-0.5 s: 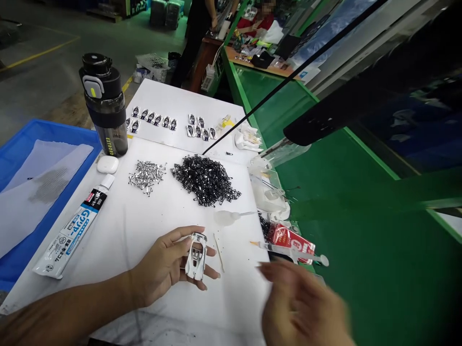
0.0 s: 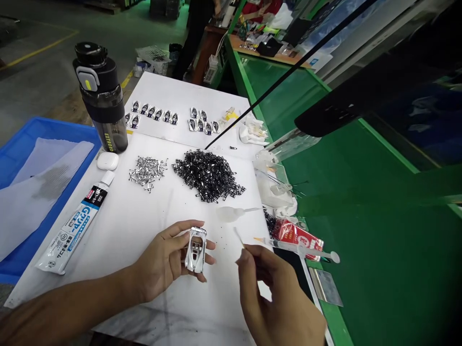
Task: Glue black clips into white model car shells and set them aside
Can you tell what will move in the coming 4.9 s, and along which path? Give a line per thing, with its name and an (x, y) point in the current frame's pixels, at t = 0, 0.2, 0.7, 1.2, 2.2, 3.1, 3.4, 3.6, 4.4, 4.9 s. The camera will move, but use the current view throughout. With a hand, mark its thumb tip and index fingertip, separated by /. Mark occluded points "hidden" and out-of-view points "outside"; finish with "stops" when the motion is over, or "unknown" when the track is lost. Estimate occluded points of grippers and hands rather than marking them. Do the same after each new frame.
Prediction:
white model car shell: (195, 250) (193, 247) (193, 244) (194, 245) (197, 247) (192, 249) (181, 241) (183, 241) (191, 237) (193, 236)
wooden toothpick: (240, 238) (211, 233) (203, 242) (200, 242) (208, 246) (220, 237) hidden hidden hidden (244, 252)
left hand: (197, 231)/(203, 226) (194, 227)/(199, 221) (196, 225)/(197, 219) (196, 226)/(199, 219) (200, 228)/(202, 223) (194, 228)/(198, 224) (181, 221)/(185, 215) (182, 222)/(187, 215) (191, 221)/(190, 212) (194, 225)/(191, 213)
right hand: (237, 253)/(237, 244) (228, 259)/(215, 243) (210, 260)/(202, 247) (208, 256)/(202, 247) (212, 251)/(207, 252) (224, 249)/(218, 236) (207, 201)/(195, 203) (208, 199)/(195, 203) (206, 250)/(197, 247) (202, 253)/(194, 243)

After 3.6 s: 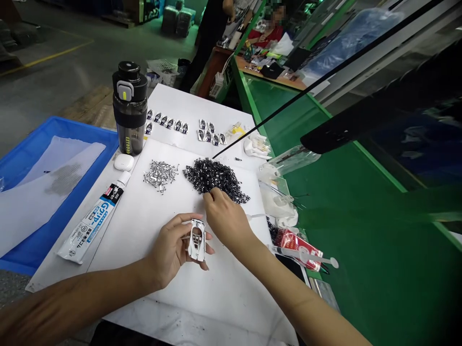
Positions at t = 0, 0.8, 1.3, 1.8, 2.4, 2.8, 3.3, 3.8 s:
white model car shell: (197, 240) (205, 237) (206, 237) (210, 236) (232, 257) (237, 256) (228, 249) (225, 243)
small black clip: hidden (210, 242) (208, 237) (210, 235) (233, 253) (238, 253) (229, 246) (226, 241)
left hand: (197, 222)/(201, 217) (207, 222)/(203, 215) (209, 226)/(203, 216) (212, 226)/(201, 215) (224, 272)/(234, 254) (223, 263)/(246, 257) (216, 253)/(226, 249) (215, 248)/(217, 250)
right hand: (218, 205)/(205, 208) (219, 250)/(213, 246) (214, 254)/(208, 243) (225, 246)/(221, 235) (237, 257)/(236, 252) (244, 255)/(241, 251) (235, 248)/(232, 234) (230, 245)/(230, 228)

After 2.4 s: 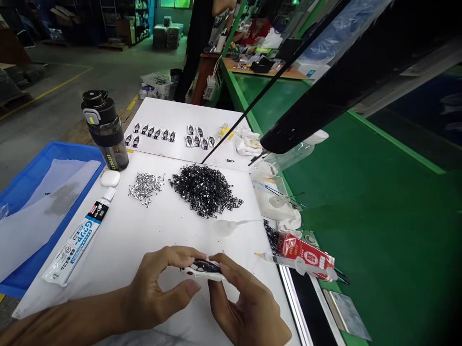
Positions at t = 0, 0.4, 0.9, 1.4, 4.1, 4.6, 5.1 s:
white model car shell: (204, 269) (209, 268) (202, 260) (203, 254) hidden hidden hidden
white model car shell: (188, 141) (188, 141) (188, 141) (188, 141) (177, 142) hidden hidden
small black clip: (206, 265) (210, 265) (203, 257) (204, 252) hidden hidden hidden
left hand: (196, 286)/(198, 267) (195, 277)/(209, 269) (190, 265)/(197, 261) (191, 260)/(193, 262) (201, 142)/(192, 145) (222, 269)/(207, 260) unknown
right hand: (215, 268)/(211, 263) (222, 267)/(214, 262) (213, 259)/(207, 243) (211, 256)/(208, 237) unknown

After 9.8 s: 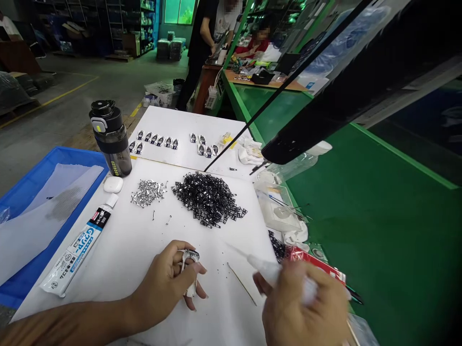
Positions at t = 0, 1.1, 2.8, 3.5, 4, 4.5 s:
thin dark metal rod: hidden (280, 206) (210, 271) (215, 271) (213, 269) (382, 229)
left hand: (206, 263)/(195, 254) (194, 269)/(189, 275) (196, 268)/(192, 272) (197, 267)/(192, 272) (196, 262)/(191, 271) (197, 266)/(192, 274)

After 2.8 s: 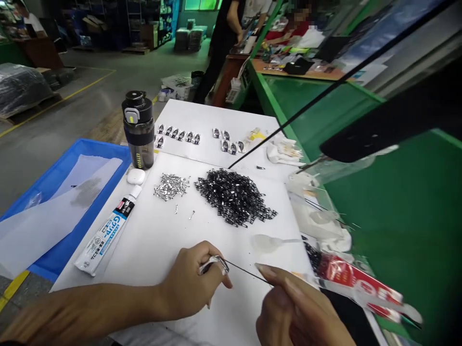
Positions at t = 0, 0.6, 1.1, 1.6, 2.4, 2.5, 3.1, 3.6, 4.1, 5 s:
white model car shell: (216, 266) (215, 265) (214, 265) (215, 266) (215, 265) (215, 265) (225, 280) stops
clear syringe with orange tip: (354, 296) (354, 296) (354, 296) (354, 296) (354, 296) (354, 296) (428, 325) (330, 307) (304, 295) (301, 302)
thin dark metal rod: (248, 273) (252, 273) (250, 271) outside hidden hidden hidden hidden hidden hidden
left hand: (227, 267)/(221, 271) (228, 266)/(221, 271) (227, 262)/(220, 269) (228, 265)/(221, 273) (229, 266)/(222, 273) (229, 265)/(223, 271) (219, 250)/(231, 254) (229, 259)/(237, 256) (230, 259)/(242, 259) (230, 258)/(238, 255)
right hand: (266, 290)/(280, 275) (269, 286)/(283, 273) (270, 271)/(277, 262) outside (385, 205)/(378, 207) (375, 215)/(365, 215) (415, 296)/(383, 288) (375, 282)/(284, 278) (347, 278)/(283, 284) (356, 289)/(274, 288)

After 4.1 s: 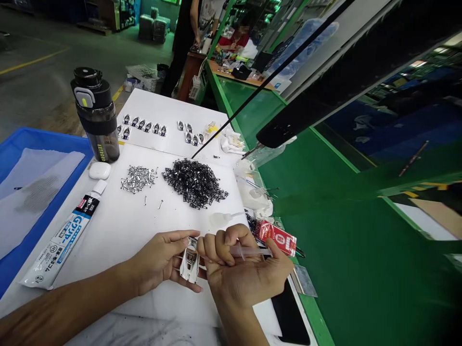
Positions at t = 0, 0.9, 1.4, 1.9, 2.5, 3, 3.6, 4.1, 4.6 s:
clear syringe with orange tip: (244, 252) (242, 258) (242, 262) (288, 259) (245, 253) (244, 254) (245, 255) (267, 272) (269, 246)
left hand: (193, 237)/(203, 234) (193, 235)/(200, 232) (197, 236)/(201, 234) (192, 236)/(198, 233) (197, 242)/(205, 235) (196, 242)/(205, 234) (199, 243)/(205, 236) (203, 243)/(204, 237) (206, 246)/(204, 242)
right hand: (269, 232)/(231, 247) (274, 238)/(224, 252) (281, 243)/(222, 253) (320, 242)/(277, 238) (266, 231)/(236, 245) (264, 232)/(236, 252) (264, 232)/(237, 254) (305, 256)/(256, 270) (277, 242)/(263, 227)

